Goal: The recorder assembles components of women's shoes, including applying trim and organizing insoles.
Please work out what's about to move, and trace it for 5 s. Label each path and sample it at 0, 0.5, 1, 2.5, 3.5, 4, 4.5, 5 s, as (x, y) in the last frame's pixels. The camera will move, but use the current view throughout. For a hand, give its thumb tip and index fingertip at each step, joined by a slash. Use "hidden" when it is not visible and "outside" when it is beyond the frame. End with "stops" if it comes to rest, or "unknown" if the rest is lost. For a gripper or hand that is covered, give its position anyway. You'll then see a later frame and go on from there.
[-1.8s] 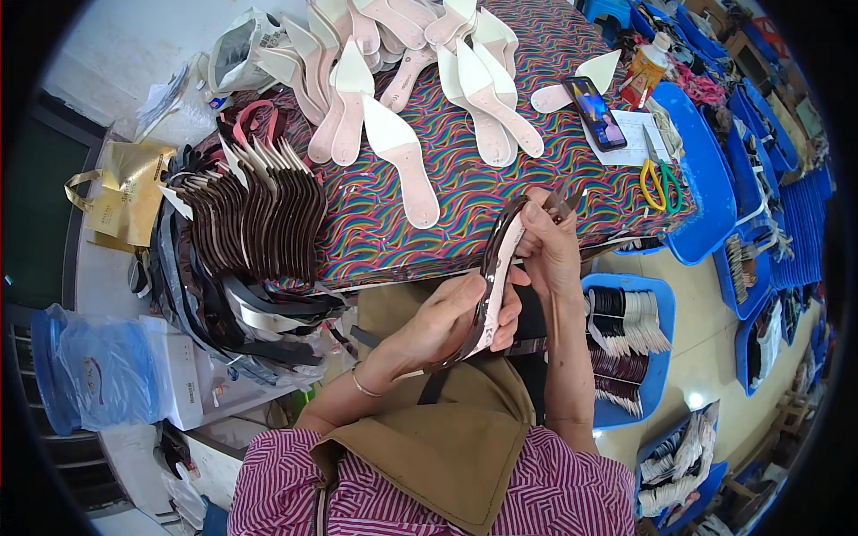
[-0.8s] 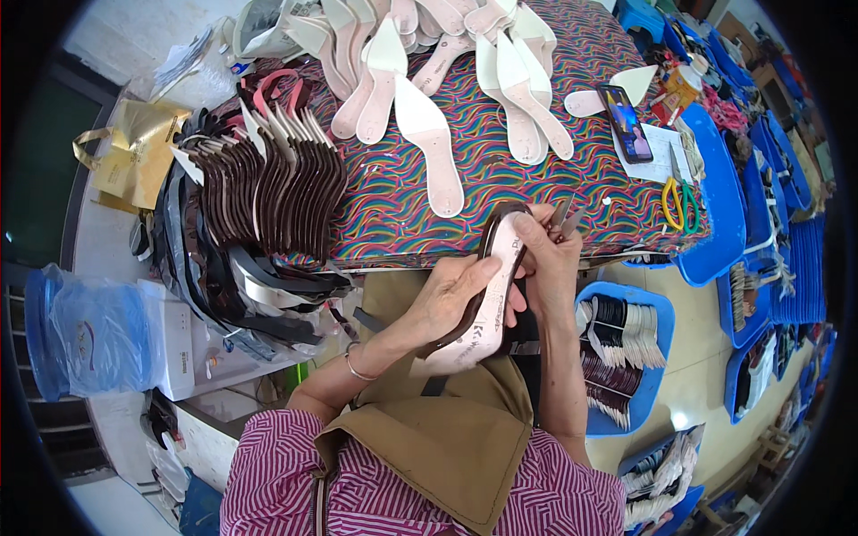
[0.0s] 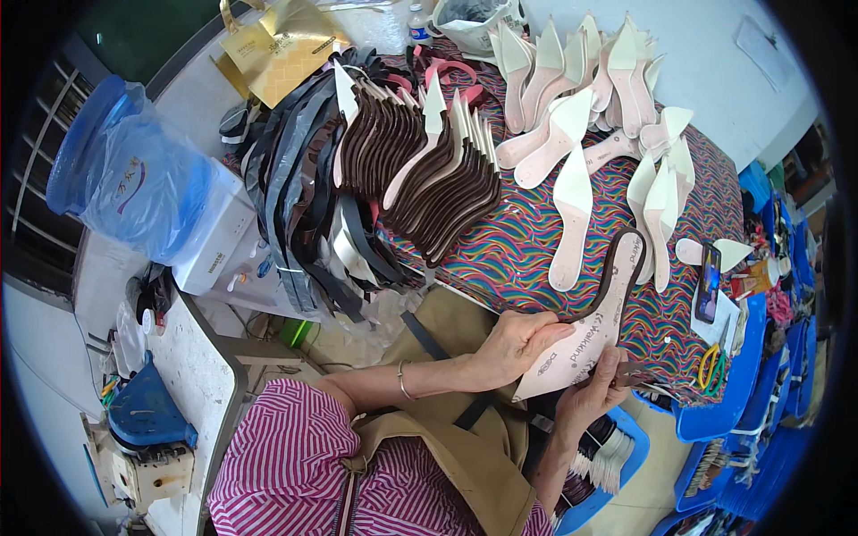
pointed insole with brown trim: (590, 330) (577, 324) (494, 226) hidden hidden hidden hidden hidden
long dark brown trim strip: hidden hidden hidden (408, 364) (497, 313) (540, 408) (642, 475) (594, 354)
small metal thread snips: (633, 377) (627, 357) (568, 313) (487, 352) (535, 328) (566, 347) (598, 365) (630, 384)
left hand: (568, 332)/(558, 338) (546, 323)/(532, 347) (472, 241)/(474, 222) (438, 317)/(459, 322) (474, 311)/(486, 301) (339, 277)/(349, 283) (373, 316)/(369, 307) (576, 360)/(590, 346)
right hand: (614, 349)/(597, 369) (613, 336)/(594, 353) (560, 310)/(531, 328) (458, 364)/(452, 372) (497, 322)/(498, 326) (743, 431)/(742, 429) unknown

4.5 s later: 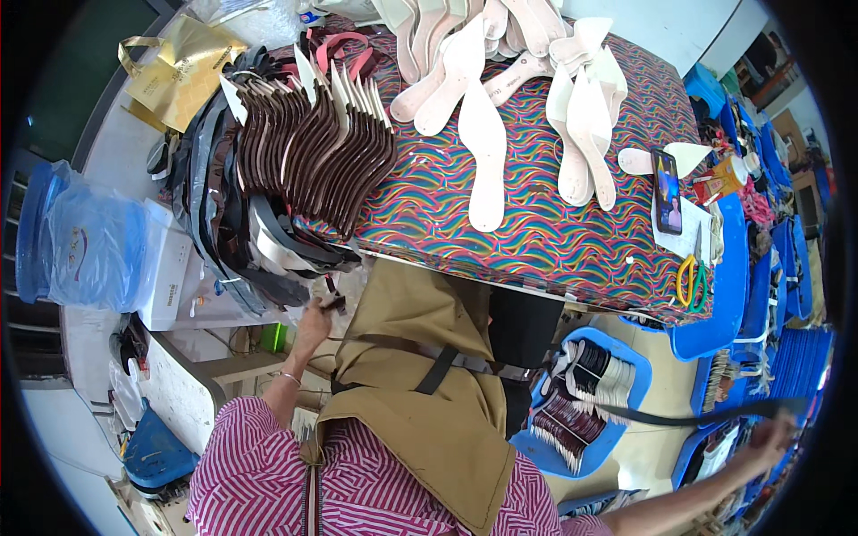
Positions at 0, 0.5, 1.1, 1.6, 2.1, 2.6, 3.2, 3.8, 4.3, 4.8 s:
pink and white pointed insole: (485, 151) (485, 151) (485, 151) (485, 151) (485, 151) (487, 192) (487, 293) (502, 305) (509, 270) (520, 263)
long dark brown trim strip: (630, 413) (518, 291) (506, 292) (509, 299) (604, 314) (575, 315) (531, 309) (538, 317) (535, 308) (544, 289)
small metal thread snips: (525, 303) (568, 318) (538, 292) (536, 293) (671, 335) (624, 320) (567, 323) (583, 323) hidden hidden
left hand: (331, 302)/(327, 294) (497, 302)/(514, 282) (496, 300)/(502, 295) (495, 302)/(499, 299) (496, 203)/(478, 185) (500, 196)/(502, 188) (511, 287)/(511, 295) (530, 297)/(534, 294) (539, 257)/(548, 263) (537, 251)/(548, 246)
right hand: (771, 438)/(776, 433) (521, 306)/(526, 311) (545, 310)/(533, 303) (535, 305)/(533, 305) (645, 328)/(647, 318) (601, 300)/(594, 290) (538, 302)/(541, 297) (545, 302)/(543, 310) (514, 336)/(519, 321) (527, 313)/(525, 306)

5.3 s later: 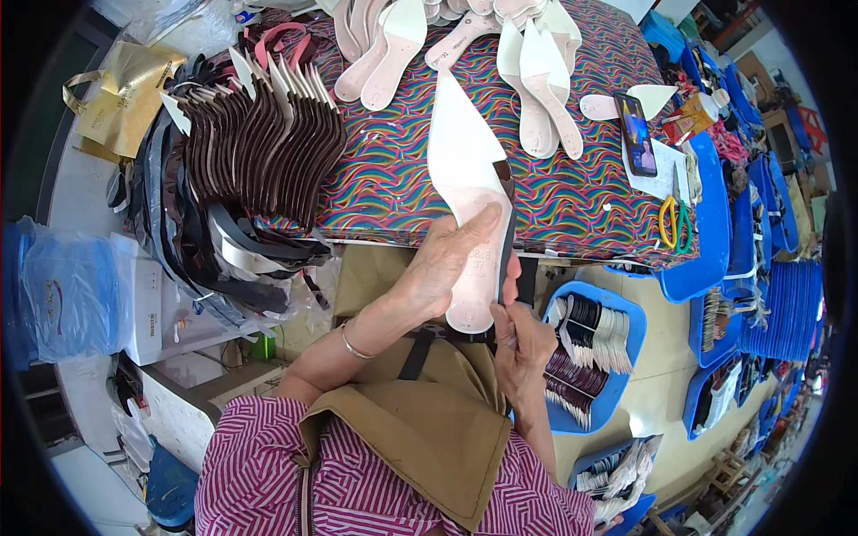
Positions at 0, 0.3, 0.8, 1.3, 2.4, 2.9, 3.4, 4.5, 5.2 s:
pink and white pointed insole: (473, 208) (487, 230) (470, 242) (429, 223) (298, 192) (365, 268) (370, 298) (400, 293) (366, 241)
long dark brown trim strip: (508, 248) (518, 262) (501, 261) (468, 240) (401, 210) (405, 250) (440, 287) (429, 283) (427, 255)
small metal thread snips: hidden (569, 251) (541, 256) (516, 234) hidden (473, 271) (537, 241) (484, 292) (480, 281)
left hand: (493, 204)/(510, 239) (518, 270)/(513, 277) (508, 290)/(509, 290) (472, 271)/(473, 264) (354, 176)/(376, 185) (397, 311)/(395, 243) (364, 315)/(375, 286) (391, 188)/(425, 200) (396, 220)/(419, 220)
right hand: (499, 307)/(502, 307) (529, 248)/(521, 243) (506, 240)/(513, 235) (481, 226)/(483, 216) (435, 260)/(440, 241) (446, 257)/(439, 245) (483, 287)/(483, 270) (436, 292)/(434, 286) (445, 289)/(433, 241)

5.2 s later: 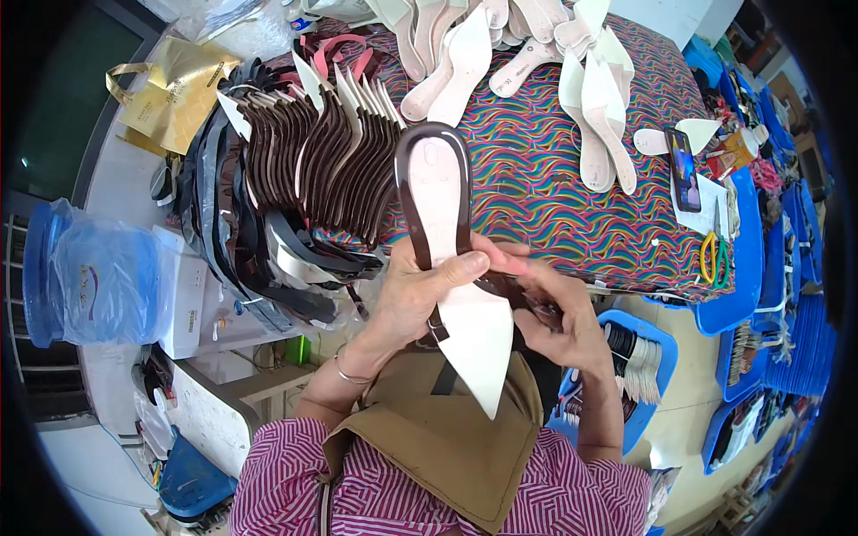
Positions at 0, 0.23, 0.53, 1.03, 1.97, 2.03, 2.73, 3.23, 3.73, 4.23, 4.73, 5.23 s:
pink and white pointed insole: (456, 271) (436, 256) (428, 260) (417, 288) (419, 290) (420, 291) (456, 285) (494, 314) (489, 287) (490, 287) (481, 280) (515, 229)
long dark brown trim strip: (500, 284) (502, 294) (491, 274) (519, 296) (493, 312) hidden hidden hidden hidden hidden hidden hidden
small metal thread snips: (544, 311) (529, 311) (510, 311) (482, 311) (528, 341) (524, 348) (513, 314) (582, 207) (564, 211) (564, 203) (558, 218) (582, 272)
left hand: (478, 250)/(498, 251) (462, 244)/(477, 243) (445, 225)/(453, 234) (413, 241)/(428, 251) (433, 263)/(445, 263) (433, 263)/(445, 263) (476, 272)/(494, 269) (515, 315)/(528, 301) (514, 267)/(520, 280) (501, 271)/(534, 268) (474, 236)/(522, 253) (467, 233)/(490, 242)
right hand: (510, 316)/(504, 270) (512, 324)/(502, 285) (514, 295)/(513, 273) (489, 312)/(465, 323) (499, 329)/(499, 322) (503, 330)/(499, 327) (476, 301)/(494, 328) (532, 209)/(527, 217) (537, 215)/(507, 209) (524, 212)/(523, 199) (524, 212)/(526, 221) (538, 260)/(541, 282)

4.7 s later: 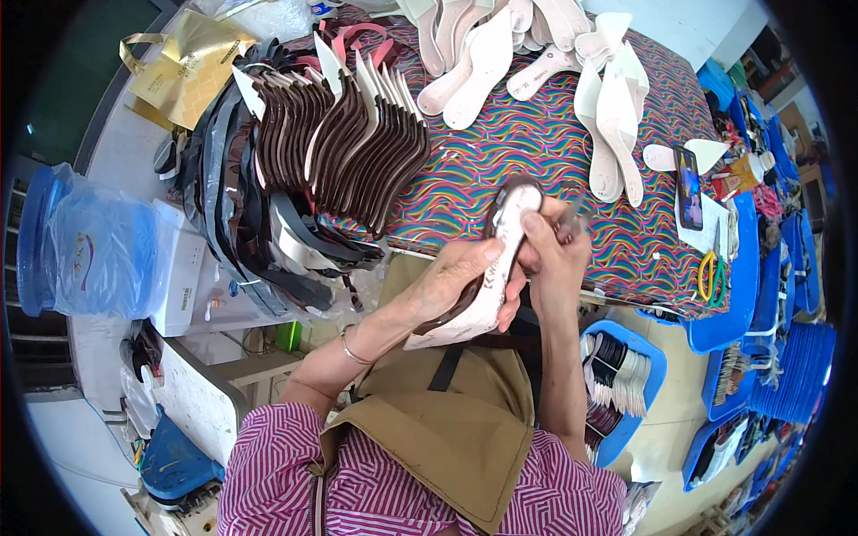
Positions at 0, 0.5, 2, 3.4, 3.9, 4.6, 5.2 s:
pink and white pointed insole: (487, 277) (524, 230) hidden hidden hidden hidden hidden
small metal thread snips: (567, 222) (587, 277) (578, 249) (580, 243) (578, 243) (580, 241) (546, 308)
left hand: (484, 232)/(529, 254) (477, 229)/(498, 240) (326, 128)/(321, 111) (367, 162)/(322, 99) (375, 167)/(331, 97) (388, 175)/(345, 100) (392, 169)/(351, 104)
right hand: (535, 214)/(535, 223) (544, 262)/(545, 284) (578, 244)/(580, 235) (579, 233)/(584, 228) (578, 237)/(583, 230) (578, 234)/(583, 228) (553, 313)/(552, 297)

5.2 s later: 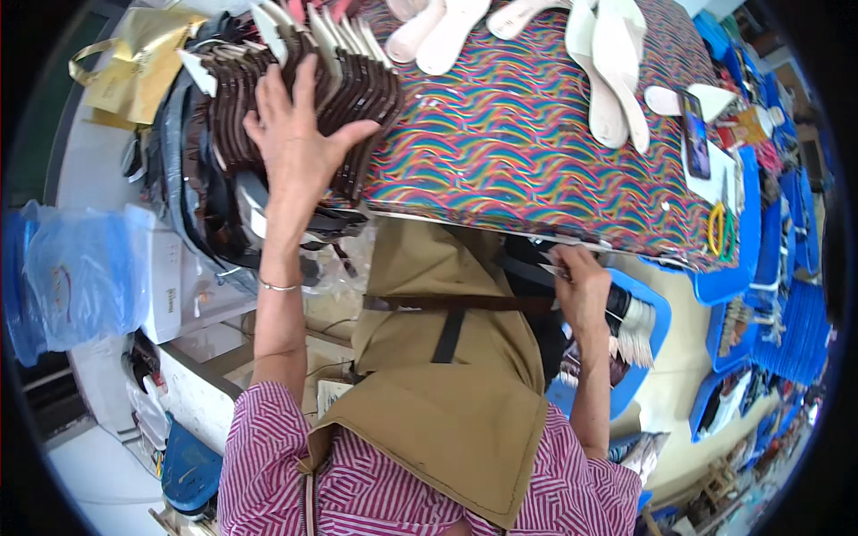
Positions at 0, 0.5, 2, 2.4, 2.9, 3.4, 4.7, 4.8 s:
pink and white pointed insole: (456, 24) (456, 24) (456, 24) (472, 14) (549, 119) (544, 220) (559, 203) (562, 203)
long dark brown trim strip: (463, 304) (540, 253) (638, 190) (605, 206) (640, 210) (586, 217) (580, 225) (575, 231)
small metal thread snips: (554, 265) (558, 275) (665, 146) (662, 204) (680, 222) (634, 252) hidden hidden
left hand: (370, 124)/(314, 57) (402, 178)/(407, 173) (580, 111)/(581, 83) (474, 41)/(453, 19) (575, 146)/(564, 123) (555, 215)/(565, 214) (580, 182)/(590, 187) (579, 181)/(591, 190)
right hand: (561, 270)/(559, 254) (552, 276)/(556, 267) (651, 146)/(648, 151) (619, 184)/(618, 191) (655, 206)/(646, 192) (601, 228)/(604, 219) (575, 266)/(585, 241) (568, 275)/(573, 256)

